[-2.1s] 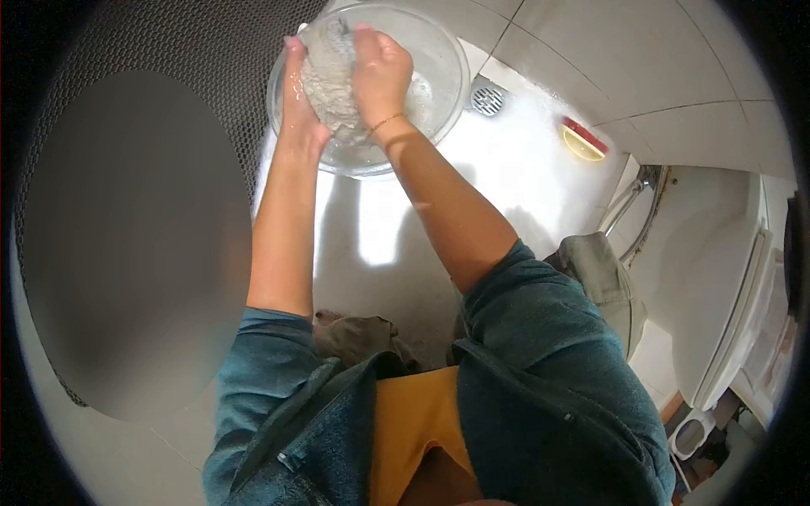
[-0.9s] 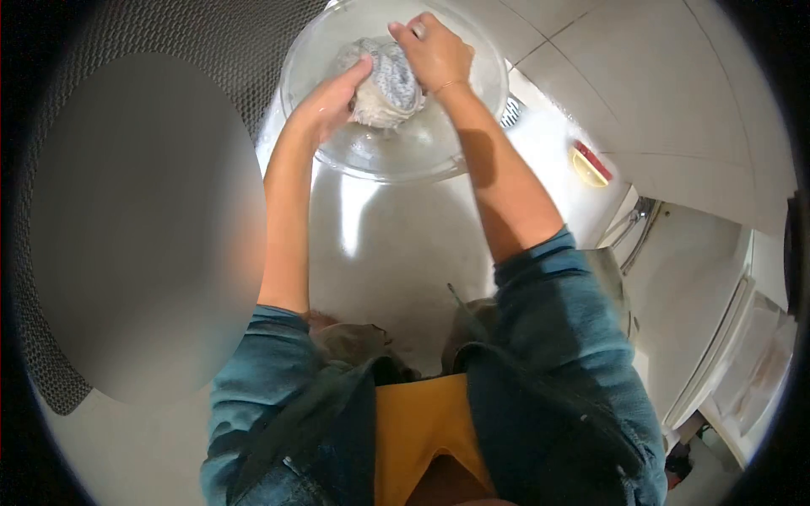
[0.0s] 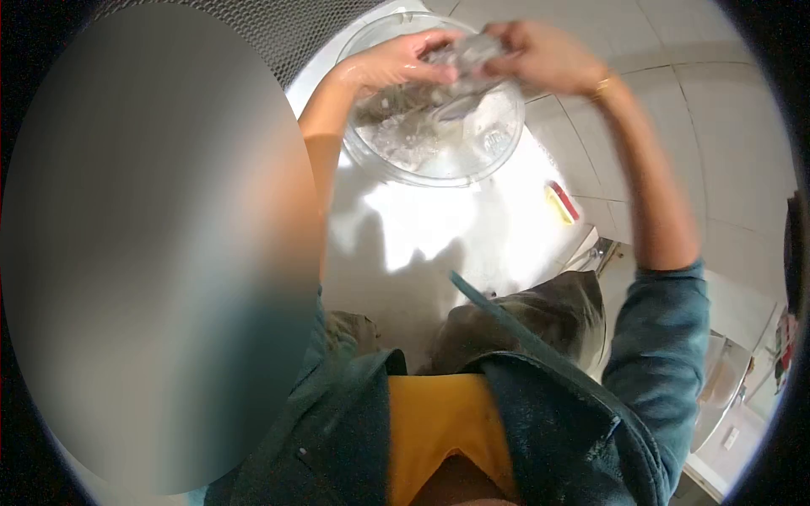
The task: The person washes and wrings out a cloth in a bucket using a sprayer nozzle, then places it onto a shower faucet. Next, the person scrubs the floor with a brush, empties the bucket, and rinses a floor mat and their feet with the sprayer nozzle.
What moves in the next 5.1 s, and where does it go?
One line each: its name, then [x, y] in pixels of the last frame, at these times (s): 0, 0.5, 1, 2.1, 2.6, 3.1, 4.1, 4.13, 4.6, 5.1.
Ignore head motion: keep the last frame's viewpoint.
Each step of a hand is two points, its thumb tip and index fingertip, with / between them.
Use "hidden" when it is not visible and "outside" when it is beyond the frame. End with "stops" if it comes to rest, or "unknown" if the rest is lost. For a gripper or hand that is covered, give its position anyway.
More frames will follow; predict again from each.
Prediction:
gray patterned fluffy cloth: [437, 86] [541, 46] [397, 116] [481, 77] [527, 63] [566, 54] [408, 103] [408, 101] [432, 74] [522, 24]
left hand: [464, 62]/[469, 39] [457, 55]/[486, 26] [388, 52]/[412, 43] [400, 28]/[393, 2] unknown

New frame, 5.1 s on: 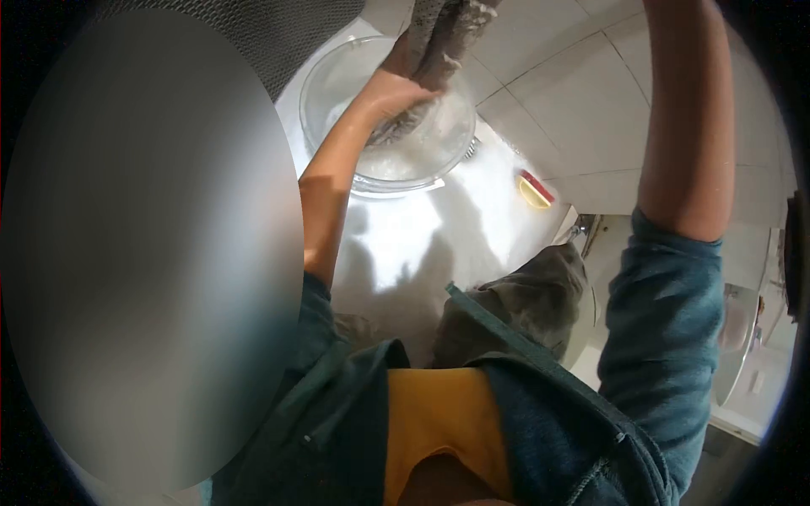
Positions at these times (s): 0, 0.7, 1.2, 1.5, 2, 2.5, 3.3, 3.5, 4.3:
gray patterned fluffy cloth: [438, 44] [408, 78] [416, 101] [393, 96] [397, 73] [401, 76] [389, 59] [395, 41] [453, 44]
left hand: [445, 88]/[428, 39] [427, 72]/[427, 35] [403, 72]/[432, 62] [302, 54]/[339, 57] [403, 18]/[404, 38] [369, 1]/[358, 9] [322, 24]/[355, 33] [381, 3]/[394, 29] outside

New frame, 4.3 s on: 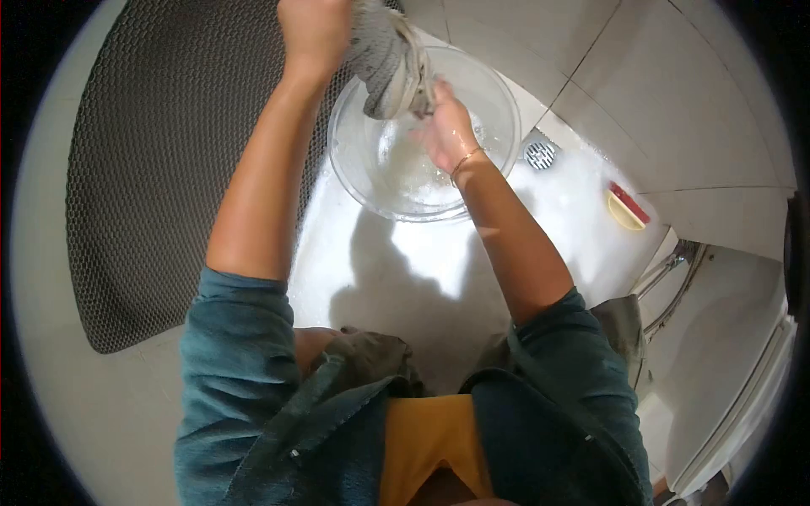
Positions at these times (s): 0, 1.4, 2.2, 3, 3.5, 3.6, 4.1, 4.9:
gray patterned fluffy cloth: [391, 63] [344, 118] [342, 199] [182, 267] [197, 346] [197, 347] [206, 362] [221, 342]
clear plastic bucket: [424, 134] [424, 134] [424, 134] [405, 141] [347, 227] [329, 251] [299, 282] [331, 166]
left hand: outside [309, 93]/[332, 92] [376, 171]/[386, 150] [115, 265]/[128, 259] [156, 341]/[167, 337] [159, 345]/[170, 342] [176, 362]/[187, 359] [189, 339]/[196, 340]
right hand: [446, 67]/[430, 69] [342, 72]/[339, 50] [325, 217]/[317, 206] [459, 186]/[449, 184] [298, 205]/[304, 198] [288, 228]/[294, 223] [292, 302]/[304, 291] [365, 149]/[366, 122]

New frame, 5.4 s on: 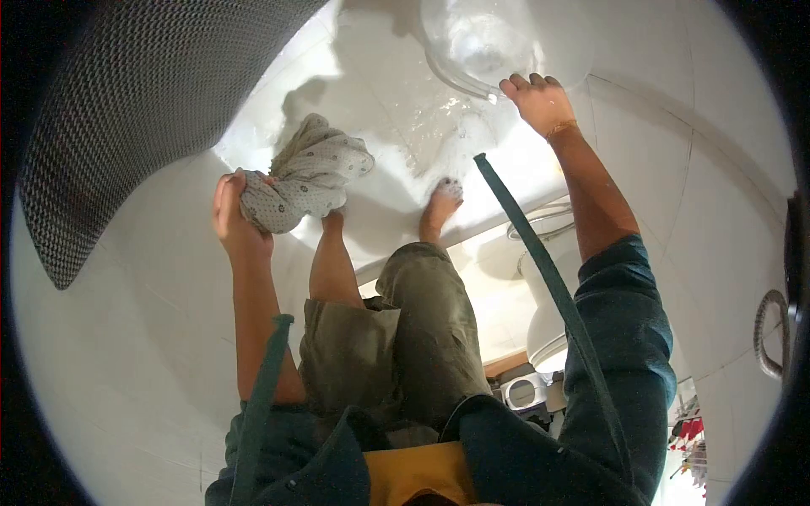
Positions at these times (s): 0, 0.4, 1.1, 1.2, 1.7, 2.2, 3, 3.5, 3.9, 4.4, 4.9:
gray patterned fluffy cloth: [305, 176] [306, 176] [308, 183] [311, 186] [382, 120] [349, 71] [321, 74] [338, 76] [327, 104] [359, 145] [544, 272]
clear plastic bucket: [500, 38] [481, 52] [249, 82] [249, 82] [249, 82] [249, 82] [249, 82] [249, 82] [249, 82] [357, 18] outside
yellow scrub brush with red bristles: [567, 168] [567, 168] [567, 168] [567, 168] [543, 128] [366, 25] outside [504, 62] [503, 116] stops
left hand: [237, 173]/[246, 176] [243, 172]/[252, 178] [250, 178]/[261, 183] [247, 181]/[259, 186] [337, 123]/[344, 126] [321, 82]/[323, 85] [308, 90]/[308, 88] [322, 95]/[322, 94] [330, 130]/[332, 126] [347, 171]/[346, 171] [528, 378]/[536, 353]
right hand: [521, 91]/[517, 85] [501, 103]/[494, 96] [375, 102]/[373, 86] [455, 103]/[466, 93] [520, 118]/[533, 115] [368, 21]/[368, 9] outside [500, 40]/[516, 41] [322, 49]/[331, 44] [453, 25]/[458, 17] [500, 149]/[436, 135]

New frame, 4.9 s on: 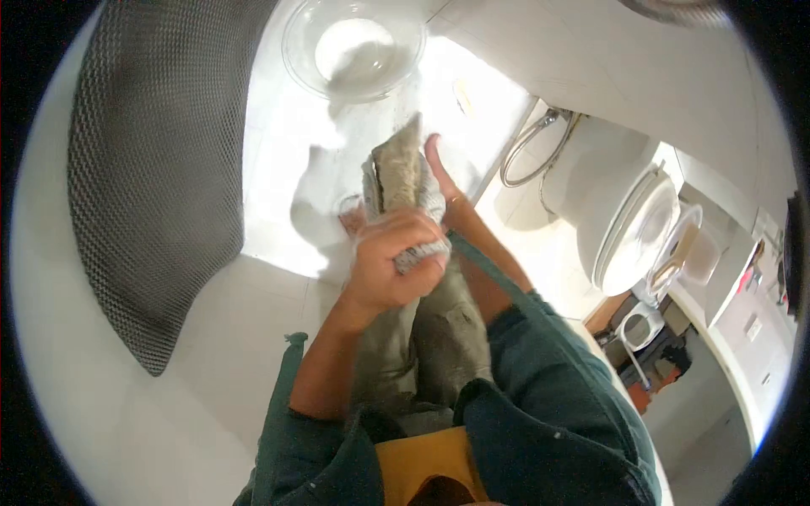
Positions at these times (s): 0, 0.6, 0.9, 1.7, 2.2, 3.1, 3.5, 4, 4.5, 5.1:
gray patterned fluffy cloth: [404, 196] [338, 200] [312, 168] hidden hidden hidden hidden hidden hidden hidden
left hand: [433, 249]/[430, 235] [278, 63]/[289, 77] unknown
right hand: [431, 139]/[397, 150] [401, 364]/[360, 292] [452, 424]/[409, 269] unknown

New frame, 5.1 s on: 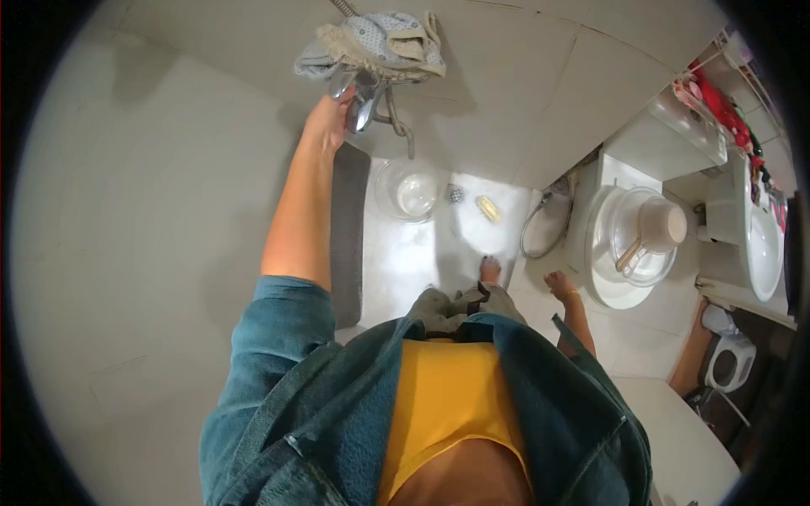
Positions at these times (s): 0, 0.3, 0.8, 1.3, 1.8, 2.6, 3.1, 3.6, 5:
chrome sprayer nozzle: [547, 197] [547, 197] [547, 197] [547, 197] [547, 197] [547, 197] [547, 197] [489, 199] [370, 251]
chrome faucet lever: [342, 89] [343, 91] [333, 95] [305, 84] [305, 84] hidden hidden hidden hidden
left hand: [351, 83]/[358, 85] [358, 89]/[355, 97] [360, 88]/[353, 89] [343, 175]/[341, 177] [432, 309]/[426, 303] [482, 330]/[492, 334] [476, 285]/[481, 294] [444, 223]/[441, 224] [346, 256]/[353, 255]
right hand: [543, 272]/[548, 273] [533, 256]/[536, 257] [569, 299]/[573, 301] [623, 271]/[628, 280] [502, 287]/[508, 282] [484, 297]/[480, 307] [522, 217]/[526, 222] [494, 239]/[496, 238] [367, 258]/[368, 255]

